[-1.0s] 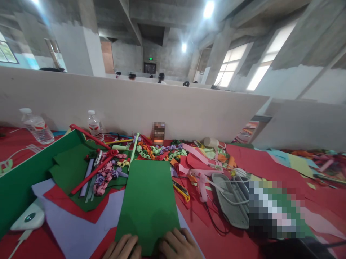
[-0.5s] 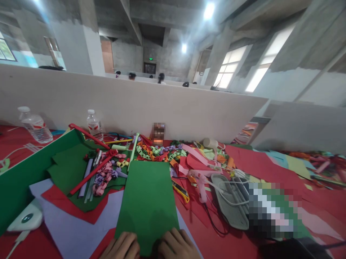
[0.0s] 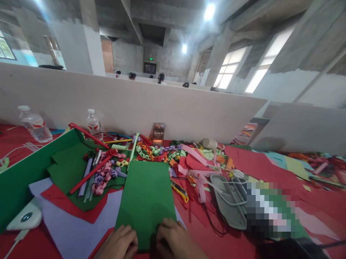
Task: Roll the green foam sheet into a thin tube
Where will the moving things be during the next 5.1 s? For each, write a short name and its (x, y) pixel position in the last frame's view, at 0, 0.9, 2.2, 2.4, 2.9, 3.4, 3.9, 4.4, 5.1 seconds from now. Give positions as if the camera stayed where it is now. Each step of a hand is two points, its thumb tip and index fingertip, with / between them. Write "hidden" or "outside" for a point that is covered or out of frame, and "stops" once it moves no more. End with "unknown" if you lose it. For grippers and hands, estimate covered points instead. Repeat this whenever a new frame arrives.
green foam sheet: (147, 204) (147, 200) (146, 195) (146, 195) (147, 194) (147, 194) (147, 195) stops
right hand: (160, 243)/(158, 243) (154, 235)/(154, 235) (160, 228)/(154, 230) (152, 232)/(152, 232) (154, 229)/(152, 230) (155, 231)/(151, 230) (153, 231)/(150, 229) (153, 230)/(150, 231) (153, 239)/(150, 234)

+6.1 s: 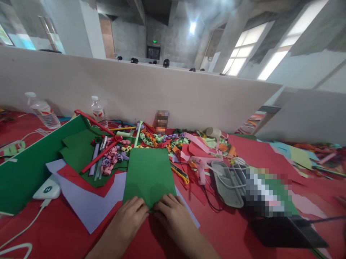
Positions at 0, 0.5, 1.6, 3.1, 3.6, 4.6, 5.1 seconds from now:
left hand: (144, 211)/(147, 216) (145, 210)/(150, 216) (146, 203)/(152, 203) (138, 206)/(148, 207) (143, 214)/(151, 204) (145, 208)/(152, 192) (135, 205)/(149, 195)
right hand: (156, 213)/(154, 211) (158, 210)/(154, 212) (156, 215)/(151, 207) (162, 204)/(154, 206) (156, 209)/(151, 200) (152, 222)/(152, 196) (159, 204)/(153, 195)

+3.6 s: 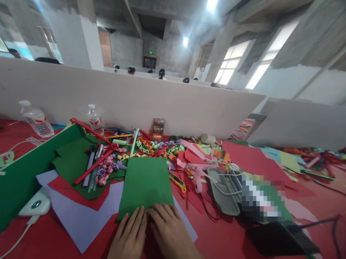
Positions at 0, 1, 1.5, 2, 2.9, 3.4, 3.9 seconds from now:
green foam sheet: (146, 186) (147, 185) (147, 181) (148, 182) (146, 180) (145, 189) (148, 179)
left hand: (139, 227)/(147, 215) (141, 220)/(148, 202) (131, 218)/(145, 206) (137, 210)/(144, 212) (145, 202)/(150, 205) (169, 170)/(166, 173) (142, 194)/(144, 191)
right hand: (152, 221)/(147, 211) (148, 235)/(148, 207) (155, 214)/(149, 205) (157, 212)/(152, 212) (155, 207)/(150, 205) stops

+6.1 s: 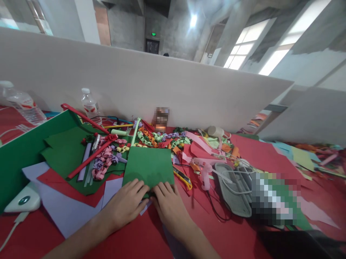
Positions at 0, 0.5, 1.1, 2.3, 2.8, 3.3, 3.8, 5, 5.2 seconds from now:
green foam sheet: (149, 170) (149, 168) (149, 165) (151, 177) (151, 173) (153, 169) (154, 169) (151, 175) (153, 176)
left hand: (146, 197)/(148, 195) (144, 191)/(150, 186) (145, 192)/(151, 179) (145, 197)/(151, 181) (145, 197)/(154, 182) (145, 182)/(154, 170) (146, 174)/(154, 172) (148, 175)/(152, 172) (150, 177)/(155, 170)
right hand: (153, 197)/(152, 196) (156, 196)/(152, 188) (152, 198)/(151, 180) (149, 218)/(151, 188) (150, 204)/(152, 179) (153, 198)/(155, 175) (160, 184)/(160, 166) (160, 180)/(155, 173) (161, 179)/(158, 175)

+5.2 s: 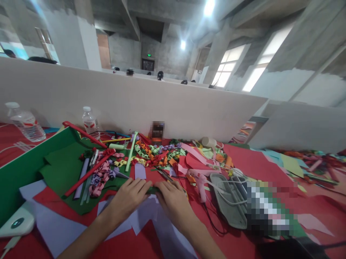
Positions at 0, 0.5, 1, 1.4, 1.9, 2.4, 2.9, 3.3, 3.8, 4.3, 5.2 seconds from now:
green foam sheet: (150, 190) (147, 191) (145, 192) (130, 189) (136, 194) (130, 190) (134, 195) (130, 191) (132, 196) stops
left hand: (146, 191)/(151, 183) (143, 190)/(146, 187) (139, 189)/(147, 183) (139, 180)/(132, 192) (141, 185)/(136, 195) (137, 179)/(135, 186) (143, 188)/(138, 197) (140, 182)/(138, 189) (142, 189)/(136, 197) (139, 185)/(137, 192) (141, 183)/(137, 191)
right hand: (158, 192)/(154, 188) (154, 194)/(153, 192) (147, 196)/(147, 192) (161, 198)/(156, 191) (151, 200)/(149, 205) (153, 205)/(150, 211) (156, 215)/(156, 224) (159, 207)/(151, 208) (156, 224)/(154, 228) (160, 225)/(148, 204) (159, 221)/(151, 205)

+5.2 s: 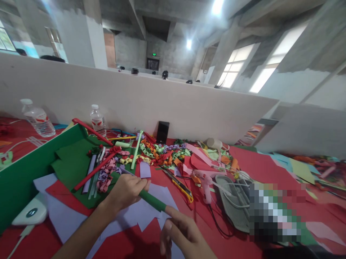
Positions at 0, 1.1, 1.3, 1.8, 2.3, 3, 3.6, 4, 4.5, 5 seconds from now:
left hand: (147, 181)/(143, 188) (144, 187)/(142, 193) (145, 186)/(142, 194) (148, 191)/(143, 197) (150, 193)/(141, 200) (148, 195)/(143, 204) (144, 190)/(137, 202) (147, 189)/(141, 200) (149, 188)/(143, 199) (148, 187)/(143, 198)
right hand: (166, 219)/(157, 203) (161, 221)/(152, 218) (160, 224)/(155, 207) (163, 221)/(160, 227) (164, 222)/(162, 227) (167, 215)/(168, 227) (181, 214)/(174, 213) (161, 236)/(161, 249) (147, 234)/(146, 245) (155, 236)/(161, 250)

